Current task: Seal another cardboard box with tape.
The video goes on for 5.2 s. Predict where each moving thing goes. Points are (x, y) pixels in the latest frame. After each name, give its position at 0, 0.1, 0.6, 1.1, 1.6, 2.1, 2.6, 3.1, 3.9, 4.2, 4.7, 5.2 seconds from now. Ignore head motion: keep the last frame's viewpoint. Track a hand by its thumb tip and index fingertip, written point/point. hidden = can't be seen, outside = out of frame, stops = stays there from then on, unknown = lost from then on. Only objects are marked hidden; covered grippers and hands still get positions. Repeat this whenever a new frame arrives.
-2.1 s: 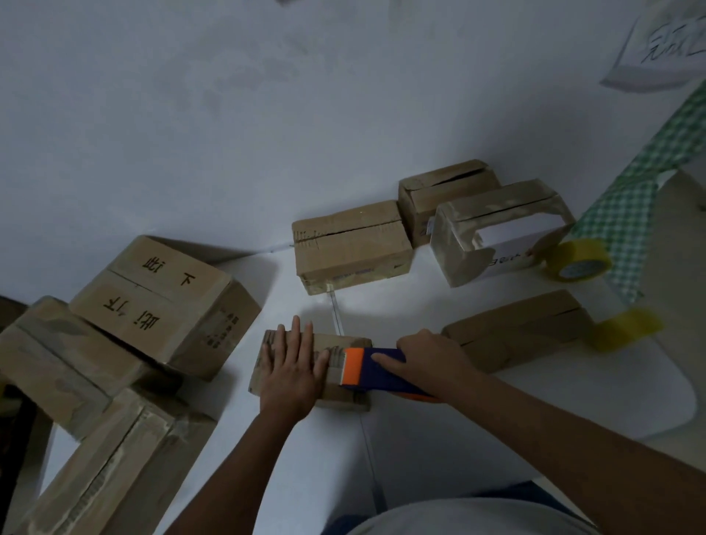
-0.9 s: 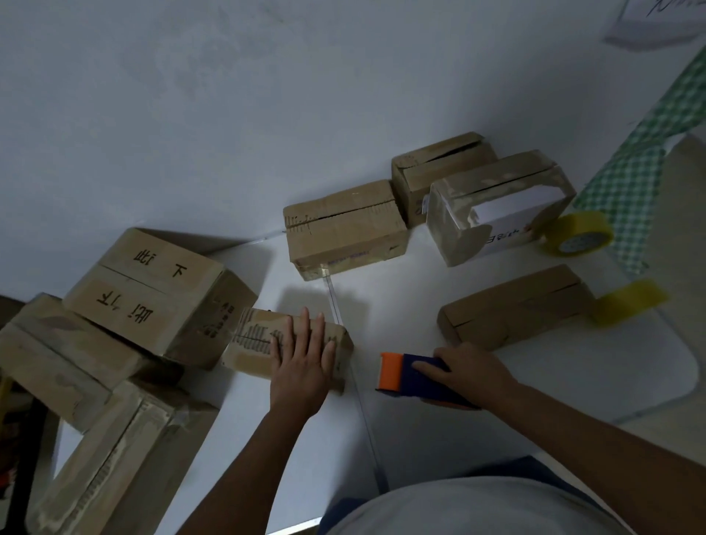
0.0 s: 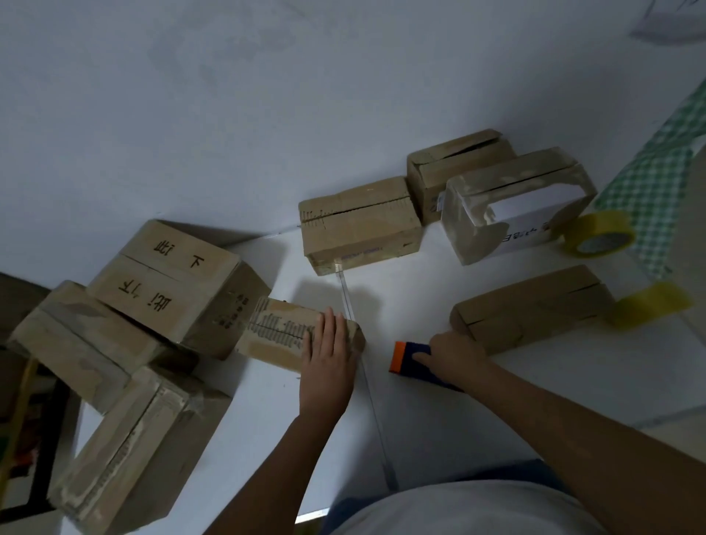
small cardboard box with torn label: (299, 336) (305, 334) (309, 335) (310, 338) (318, 333) (317, 326) stops
orange and blue tape dispenser: (428, 364) (421, 353) (417, 346) (417, 346) (418, 339) (415, 339) (407, 336) (399, 348) (409, 344) (408, 341) (386, 361) (390, 364)
left hand: (352, 360)/(334, 318) (353, 357)/(343, 319) (328, 394)/(336, 337) (322, 398)/(338, 344) (320, 388)/(334, 348) (329, 327)/(334, 315) (352, 328)/(358, 324) (298, 356)/(306, 355) (282, 371)/(289, 374) (283, 372)/(290, 372) (292, 355)/(276, 364) (263, 360)/(279, 369)
right hand: (412, 348)/(441, 360) (419, 343)/(436, 351) (352, 399)/(347, 405) (375, 366)/(371, 377) (406, 357)/(421, 357) (433, 326)/(425, 331) (418, 310)/(415, 320) (385, 331)/(409, 328) (388, 329)/(416, 326) (385, 327)/(417, 325) (366, 345)/(397, 340) (373, 348)/(401, 343)

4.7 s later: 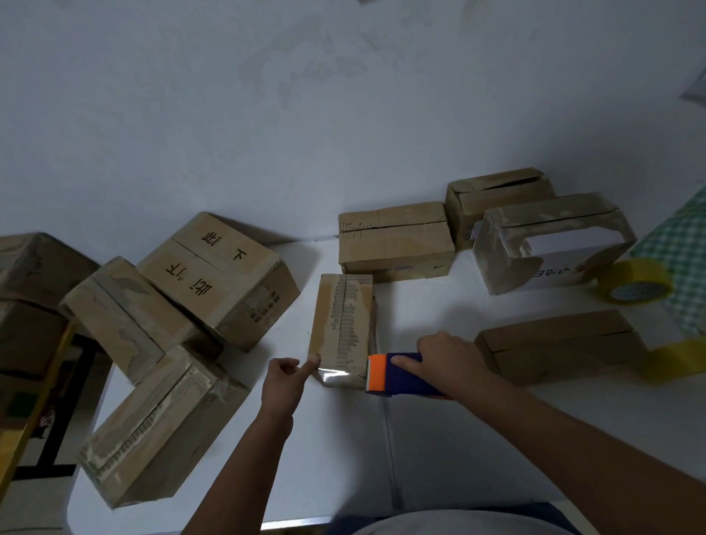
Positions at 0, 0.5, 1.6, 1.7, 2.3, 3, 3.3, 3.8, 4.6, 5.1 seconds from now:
small cardboard box with torn label: (343, 329) (343, 329) (349, 324) (349, 325) (337, 327) (326, 331) stops
orange and blue tape dispenser: (410, 374) (414, 378) (433, 381) (444, 384) (440, 374) (433, 355) (429, 319) stops
left hand: (319, 355)/(300, 362) (290, 355)/(304, 367) (358, 350)/(364, 320) (359, 349)/(365, 318) (374, 353)/(376, 356) (370, 352)/(370, 351) (371, 351)/(371, 350) (355, 336)/(362, 318) (366, 367)/(353, 332) (362, 379)/(346, 326)
right hand: (392, 355)/(422, 355) (398, 360)/(425, 360) (421, 361)/(452, 369) (431, 362)/(462, 371) (424, 359)/(456, 359) (422, 338)/(448, 349) (420, 345)/(420, 340) (387, 355)/(385, 358) (387, 351)/(386, 357) (379, 345)/(378, 353)

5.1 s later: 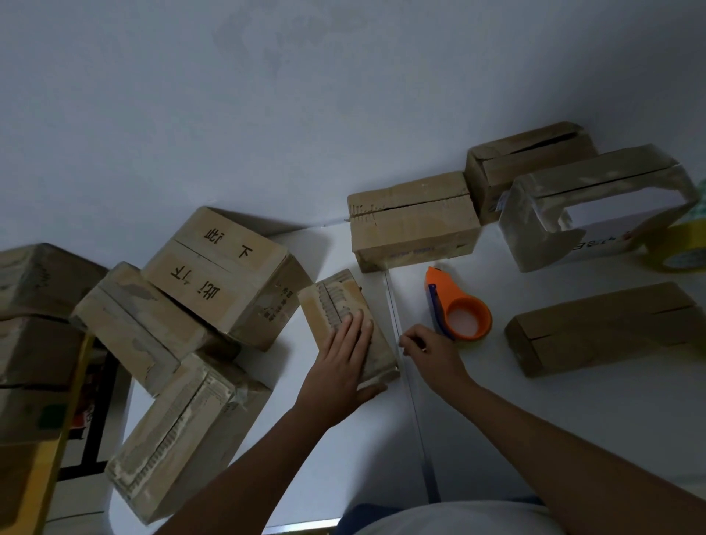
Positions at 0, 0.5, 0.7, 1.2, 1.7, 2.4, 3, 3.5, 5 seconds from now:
small cardboard box with torn label: (347, 328) (346, 324) (347, 325) (346, 328) (365, 337) stops
left hand: (388, 380)/(366, 322) (385, 384)/(366, 325) (384, 386)/(366, 325) (386, 387)/(368, 325) (395, 396)/(388, 335) (307, 385)/(331, 389) (328, 397)/(335, 398) (341, 381)/(348, 380) (357, 402)/(334, 349)
right hand: (403, 340)/(403, 349) (387, 336)/(389, 344) (383, 334)/(388, 345) (383, 353)/(381, 333) (400, 384)/(397, 352) (356, 400)/(348, 339) (354, 398)/(351, 346) (353, 394)/(352, 346) (373, 394)/(346, 341)

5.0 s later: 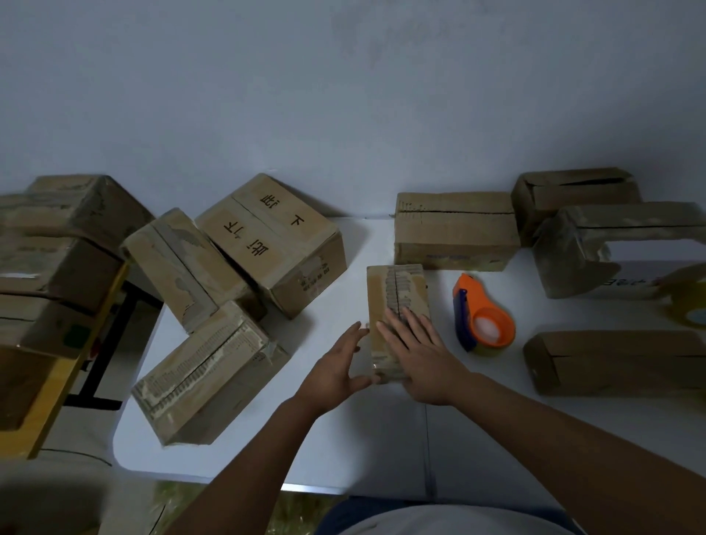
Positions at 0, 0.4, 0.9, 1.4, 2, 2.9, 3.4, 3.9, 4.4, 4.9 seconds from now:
small cardboard box with torn label: (400, 321) (390, 328) (372, 318) (369, 325) (372, 318) (400, 304) stops
orange and blue tape dispenser: (482, 314) (482, 314) (482, 314) (482, 314) (483, 312) (497, 329) (495, 342) (484, 341) (509, 336) (497, 328)
left hand: (382, 376)/(367, 324) (418, 333)/(383, 297) (367, 351)/(396, 310) (397, 343)/(387, 308) (389, 368)/(388, 319) (417, 341)/(418, 297) (437, 305)/(438, 310) (420, 325)/(431, 331) (355, 336)/(360, 343) (353, 351)/(357, 357)
right hand: (395, 374)/(381, 319) (421, 329)/(422, 321) (447, 312)/(449, 298) (423, 318)/(421, 316) (466, 318)/(471, 313) (504, 312)/(508, 340) (499, 330)/(506, 344) (475, 318)/(494, 334) (494, 316)/(521, 327) (480, 310)/(504, 312)

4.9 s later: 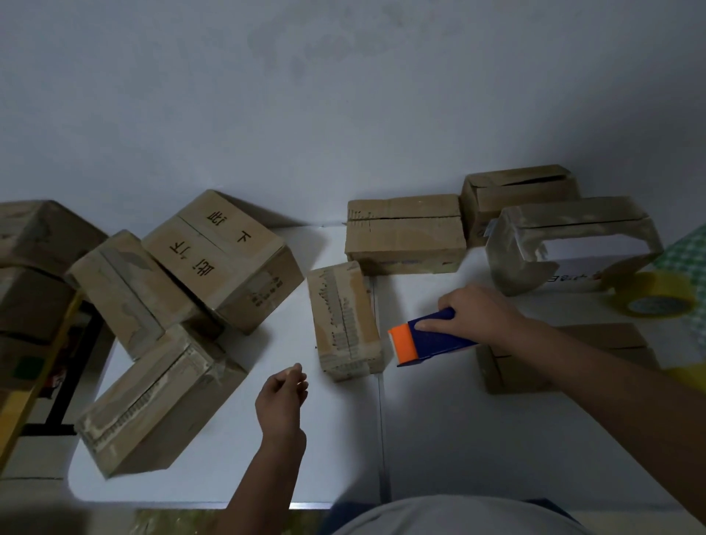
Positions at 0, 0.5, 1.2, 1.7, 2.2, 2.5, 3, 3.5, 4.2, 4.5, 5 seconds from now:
small cardboard box with torn label: (345, 320) (345, 320) (345, 320) (341, 316) (345, 313) (345, 314) (334, 318) (329, 319) stops
orange and blue tape dispenser: (435, 336) (412, 357) (409, 366) (407, 365) (425, 368) (447, 369) (438, 356) (441, 352) (432, 314) stops
left hand: (299, 368)/(302, 373) (310, 348)/(286, 356) (276, 345)/(290, 356) (353, 340)/(362, 312) (360, 345)/(371, 315) (359, 345)/(370, 315) (364, 343)/(365, 341) (364, 343)/(361, 340) (364, 342)/(362, 339) (341, 331)/(350, 316) (360, 365)/(350, 320)
right hand: (416, 320)/(442, 320) (395, 339)/(424, 339) (394, 350)/(423, 351) (392, 347)/(425, 355) (414, 349)/(446, 359) (435, 353)/(464, 357) (427, 341)/(454, 343) (422, 331)/(445, 338) (379, 345)/(375, 357) (389, 349)/(385, 358) (390, 347)/(390, 357)

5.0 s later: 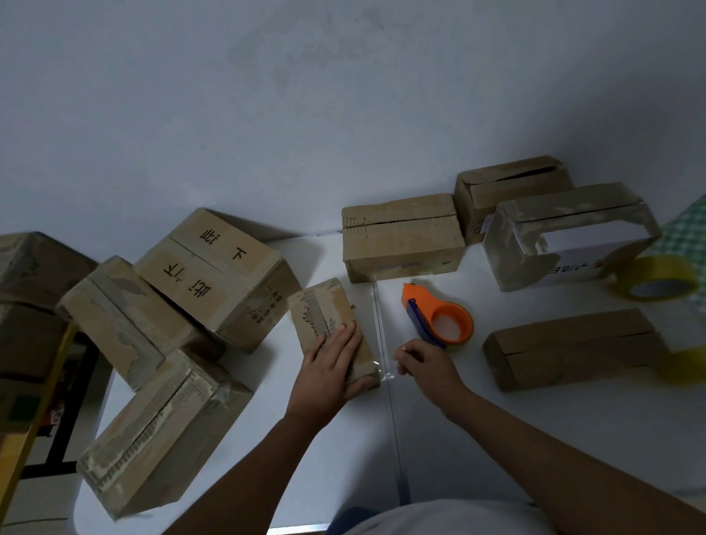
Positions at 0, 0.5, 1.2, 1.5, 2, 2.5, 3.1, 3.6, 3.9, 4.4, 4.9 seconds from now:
small cardboard box with torn label: (332, 333) (333, 333) (332, 334) (333, 335) (332, 337) (336, 339) (344, 343) (346, 344) (345, 344) (345, 344) (322, 362)
left hand: (370, 376)/(355, 330) (372, 384)/(357, 333) (364, 384)/(357, 338) (364, 384)/(356, 337) (369, 390)/(357, 337) (278, 396)/(305, 402) (299, 402)/(304, 399) (314, 387)/(307, 377) (308, 386)/(306, 380) (327, 411)/(323, 386) (287, 401)/(281, 383)
right hand: (398, 354)/(400, 365) (398, 348)/(396, 359) (370, 345)/(369, 346) (375, 342)/(364, 349) (362, 350)/(355, 339) (322, 392)/(324, 337) (329, 402)/(327, 357) (327, 400)/(327, 359) (328, 401)/(328, 359) (331, 405)/(326, 358) (307, 388)/(301, 353)

